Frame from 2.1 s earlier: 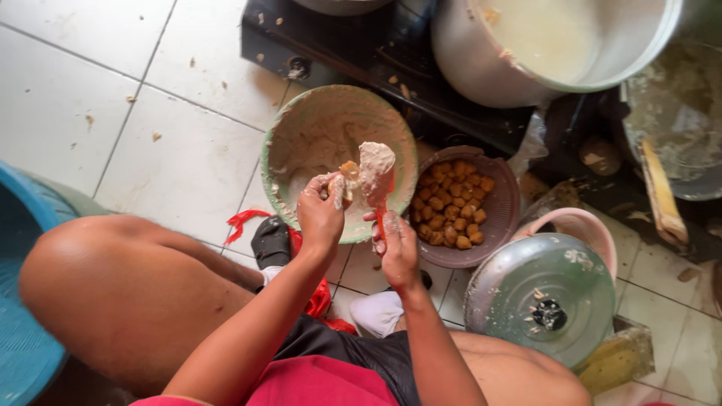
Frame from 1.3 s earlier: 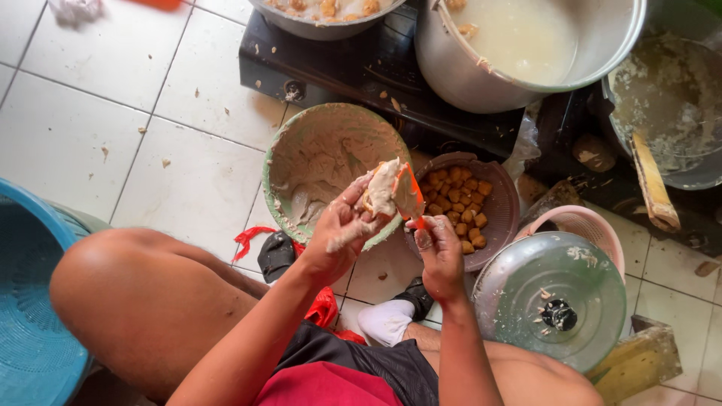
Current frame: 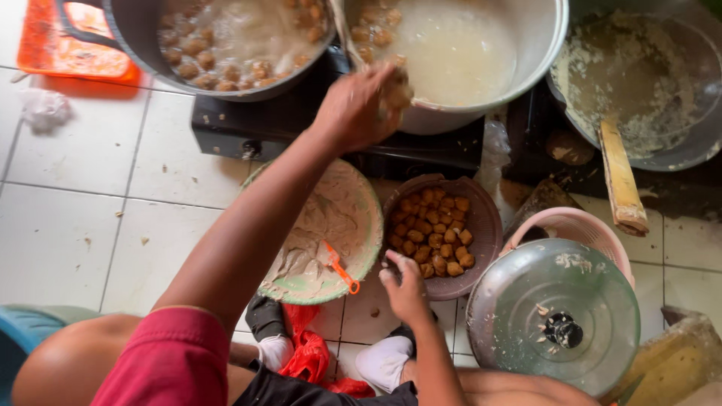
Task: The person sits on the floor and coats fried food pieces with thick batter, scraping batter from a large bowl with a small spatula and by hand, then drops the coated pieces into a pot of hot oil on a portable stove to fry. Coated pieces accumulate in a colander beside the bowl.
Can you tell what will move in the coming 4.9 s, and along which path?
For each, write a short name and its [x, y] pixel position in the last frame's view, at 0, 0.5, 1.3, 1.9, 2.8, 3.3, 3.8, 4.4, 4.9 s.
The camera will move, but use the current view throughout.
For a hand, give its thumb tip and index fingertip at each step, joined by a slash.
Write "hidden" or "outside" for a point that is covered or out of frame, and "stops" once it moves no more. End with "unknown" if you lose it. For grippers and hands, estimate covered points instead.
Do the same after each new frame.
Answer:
small orange spatula: [338, 265] [338, 265] [338, 265] [324, 239] [298, 246] [344, 266] [360, 259] [340, 262] [343, 255]
golden fried tofu piece: hidden hidden [363, 255] [249, 286] [261, 255] [320, 240] [325, 243] [322, 201] [405, 68]
left hand: [395, 115]/[397, 77] [379, 118]/[390, 92] [354, 253]/[355, 241] [242, 279]/[237, 277] [253, 258]/[251, 257] [306, 249]/[316, 222] [325, 267]/[322, 220] [335, 219]/[321, 173] [401, 88]/[412, 48]
right hand: [384, 272]/[389, 251] [456, 247]/[459, 239] [366, 249]/[369, 244] [342, 255]/[345, 249] [316, 259]/[305, 266] [368, 274]/[365, 260] [375, 285]/[362, 275] [355, 280]/[356, 265] [381, 270]/[384, 256]

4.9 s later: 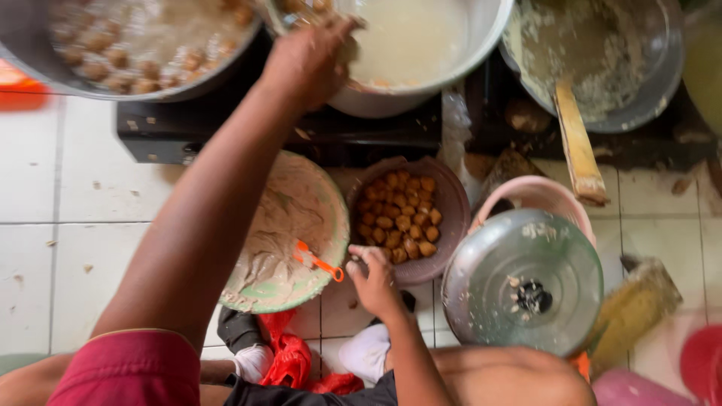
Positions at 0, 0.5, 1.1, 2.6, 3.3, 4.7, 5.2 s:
small orange spatula: [316, 261] [316, 261] [316, 261] [265, 222] [306, 239] [314, 269] [318, 261]
golden fried tofu piece: hidden [404, 224] [361, 239] [260, 297] [276, 229] [329, 128] hidden
left hand: [346, 71]/[352, 24] [305, 166]/[305, 132] [345, 262]/[340, 225] [256, 290]/[258, 289] [285, 238]/[275, 222] [335, 144]/[322, 106] unknown
right hand: [353, 265]/[354, 250] [404, 232]/[408, 219] [378, 230]/[366, 224] [269, 224]/[268, 228] [323, 257]/[317, 254] [339, 283]/[327, 265] [330, 284]/[332, 273]

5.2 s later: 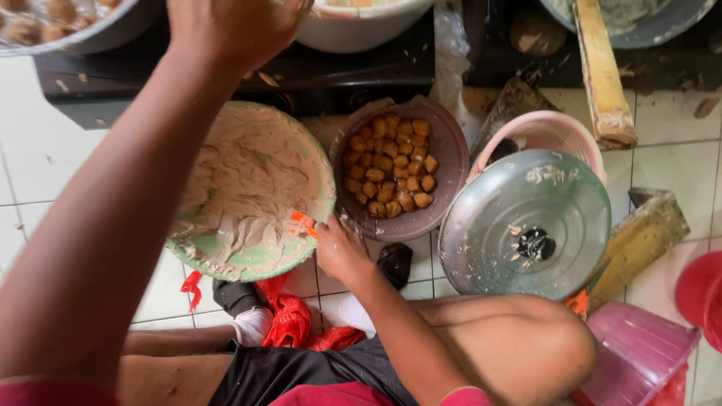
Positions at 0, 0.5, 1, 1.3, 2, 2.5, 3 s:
small orange spatula: [305, 223] [306, 226] [306, 226] [306, 226] [311, 181] [283, 252] [288, 208]
golden fried tofu piece: hidden hidden [344, 178] [278, 216] [220, 267] [188, 270] [265, 204]
right hand: [321, 244]/[323, 232] [401, 144]/[408, 124] [353, 181]/[351, 172] [299, 214]/[299, 204] [331, 187]/[331, 182] [300, 253]/[306, 258] [307, 236]/[299, 232]

